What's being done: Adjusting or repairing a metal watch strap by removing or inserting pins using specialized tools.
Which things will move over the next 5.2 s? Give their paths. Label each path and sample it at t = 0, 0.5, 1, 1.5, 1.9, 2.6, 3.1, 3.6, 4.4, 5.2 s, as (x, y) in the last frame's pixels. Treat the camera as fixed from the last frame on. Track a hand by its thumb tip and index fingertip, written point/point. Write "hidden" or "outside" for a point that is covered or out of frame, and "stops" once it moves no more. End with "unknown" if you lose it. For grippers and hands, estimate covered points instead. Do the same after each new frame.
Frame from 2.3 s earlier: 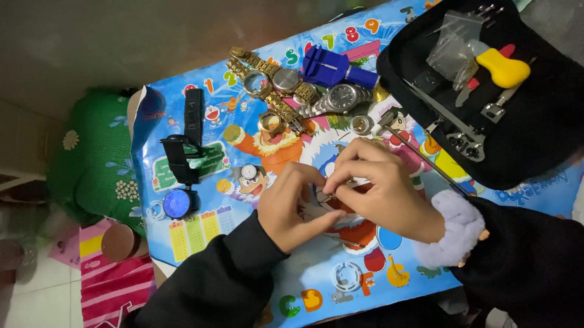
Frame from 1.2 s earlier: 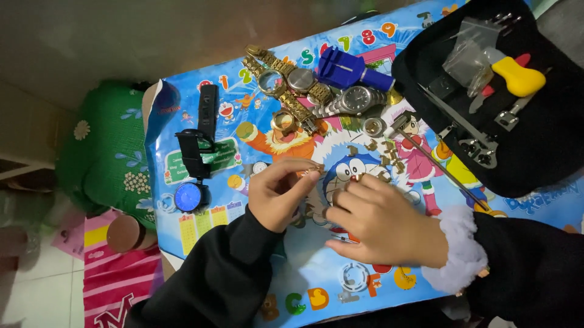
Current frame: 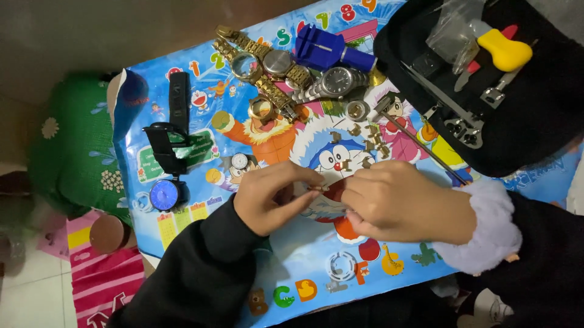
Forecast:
gold watch strap section: (318, 188) (314, 180) (319, 211) (319, 220) (320, 223) (315, 220) (320, 214) (319, 210) (315, 193) (317, 194)
small watch hammer: (416, 141) (409, 135) (405, 119) (375, 205) (374, 208) (368, 204) (385, 150) (393, 144) (409, 140) (409, 140)
thin silver pin punch: hidden (366, 168) (366, 168) (366, 168) (366, 168) (366, 168) (366, 168) (366, 168) (366, 168) (374, 178)
left hand: (312, 197)/(317, 184) (308, 187)/(305, 172) (320, 220)/(326, 209) (319, 222)/(317, 209) (316, 227)/(309, 205) (321, 222)/(305, 203) (320, 219)/(308, 200) (317, 217)/(291, 200) (313, 202)/(281, 188) (316, 200)/(284, 189)
right hand: (350, 207)/(356, 203) (378, 128)/(380, 118) (412, 107)/(411, 109) (355, 213)/(349, 206) (367, 222)/(346, 214) (358, 210)/(343, 202) (384, 148)/(370, 138) (403, 140)/(393, 128) (380, 154)/(377, 139) (367, 165)/(366, 160)

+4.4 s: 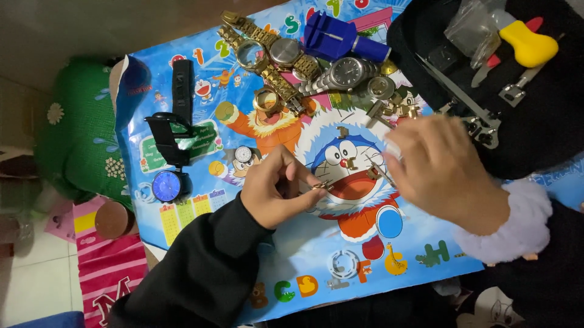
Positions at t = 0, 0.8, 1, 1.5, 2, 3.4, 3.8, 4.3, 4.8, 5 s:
thin silver pin punch: (384, 176) (385, 174) hidden hidden hidden (471, 79) stops
left hand: (318, 195)/(287, 179) (323, 193)/(290, 181) (322, 193)/(289, 181) (323, 192)/(293, 182) (321, 192)/(291, 181) (326, 196)/(296, 186) (326, 196)/(298, 186) (329, 196)/(300, 186) (331, 192)/(309, 191) (334, 193)/(307, 192)
right hand: (392, 148)/(390, 132) (377, 159)/(376, 154) (410, 145)/(390, 135) (404, 162)/(396, 151) (492, 75)/(488, 60) (390, 172)/(394, 162) (388, 168)/(377, 152) (356, 194)/(353, 183) (349, 189)/(339, 185) (348, 187)/(338, 183)

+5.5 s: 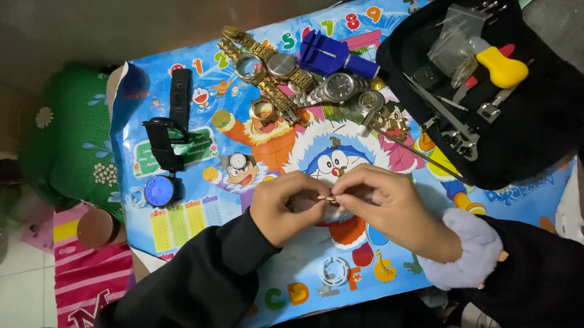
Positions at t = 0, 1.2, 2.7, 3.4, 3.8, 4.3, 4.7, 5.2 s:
gold watch strap section: (327, 199) (329, 197) (330, 200) (326, 194) (325, 195) (314, 184) (291, 160) (287, 155)
left hand: (327, 202)/(325, 198) (332, 204)/(330, 197) (334, 210)/(331, 197) (328, 203)/(332, 196) (328, 204)/(331, 195) (313, 194)/(316, 187) (290, 168)/(293, 158) (287, 164)/(289, 154)
right hand: (341, 202)/(332, 198) (344, 198)/(340, 197) (346, 201)/(342, 198) (340, 203)/(336, 190) (341, 201)/(338, 190) (352, 191)/(346, 166) (344, 169)/(342, 166) (328, 177)/(322, 177)

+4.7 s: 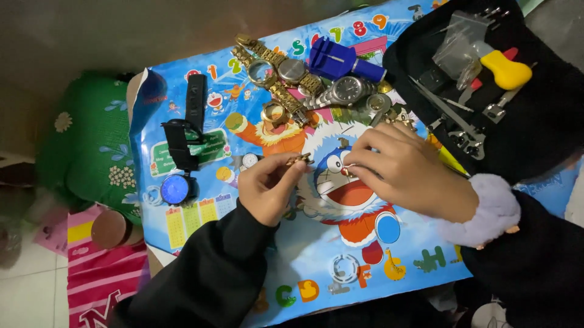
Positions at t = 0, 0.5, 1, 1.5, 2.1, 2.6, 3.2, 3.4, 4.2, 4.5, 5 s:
gold watch strap section: (300, 160) (296, 155) (303, 161) (314, 174) (317, 177) (318, 177) (328, 189) (327, 188) (323, 186) (324, 190) (328, 194)
left hand: (299, 168)/(302, 158) (297, 164)/(298, 154) (304, 170)/(306, 160) (320, 176)/(320, 169) (321, 179)/(322, 173) (322, 182)/(322, 174) (336, 197)/(336, 188) (333, 193)/(334, 185) (326, 195)/(326, 186) (327, 197)/(327, 188) (331, 204)/(333, 197)
right hand: (352, 167)/(350, 165) (337, 176)/(331, 175) (336, 175)/(339, 169) (344, 206)/(327, 196) (356, 171)/(344, 180) (363, 157)/(352, 168) (340, 174)/(329, 184) (339, 175)/(327, 184) (336, 181)/(324, 177) (348, 184)/(324, 171) (341, 187)/(346, 192)

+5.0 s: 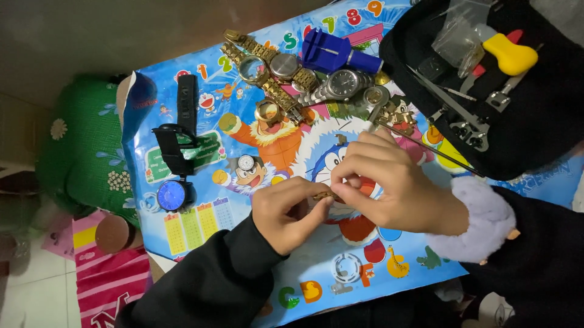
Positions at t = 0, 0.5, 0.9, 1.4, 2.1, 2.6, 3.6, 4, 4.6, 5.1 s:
gold watch strap section: (324, 195) (320, 194) (316, 193) (312, 191) (319, 184) (318, 190) stops
small watch hammer: (422, 144) (422, 144) (422, 144) (422, 144) (417, 143) (418, 144) (383, 191) (381, 189) (386, 191) (385, 193)
left hand: (328, 204)/(330, 197) (326, 203)/(326, 192) (323, 200)/(326, 190) (320, 198)/(322, 190) (322, 193)/(320, 183) stops
right hand: (337, 187)/(342, 193) (335, 189)/(337, 192) (324, 189)/(337, 189) (326, 192)/(325, 187) (410, 141)/(410, 127) (421, 140)/(412, 127) (373, 193)/(351, 180) stops

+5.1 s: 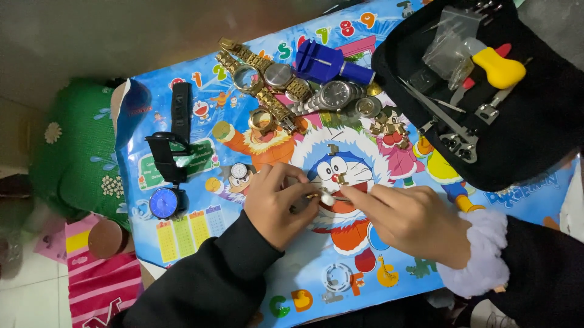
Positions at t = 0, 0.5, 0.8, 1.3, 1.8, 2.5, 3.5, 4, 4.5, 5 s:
gold watch strap section: (313, 195) (316, 194) (314, 195) (316, 185) (303, 170) (307, 179) (310, 184) (306, 185) (314, 191) (322, 202)
small watch hammer: (377, 199) (374, 199) (373, 203) (386, 184) (404, 175) (403, 174) (403, 182) (405, 182) stops
small gold strap link: (340, 179) (340, 179) (340, 179) (340, 179) (340, 179) (340, 179) (340, 179) (340, 179) (339, 181) (333, 200)
left hand: (319, 198)/(316, 192) (319, 197)/(316, 192) (319, 198)/(317, 192) (314, 190)/(315, 188) (292, 170)/(306, 167) (298, 181)/(307, 171) (311, 193)/(309, 181) (309, 192)/(308, 184) (320, 198)/(318, 190) (323, 212)/(325, 202)
right hand: (365, 201)/(341, 186) (364, 199)/(342, 187) (362, 201)/(343, 190) (368, 184)/(363, 175) (383, 169)/(384, 164) (386, 167)/(385, 149) (385, 183)/(377, 152) (368, 187)/(361, 161) (347, 186)/(343, 172) (342, 205)/(342, 197)

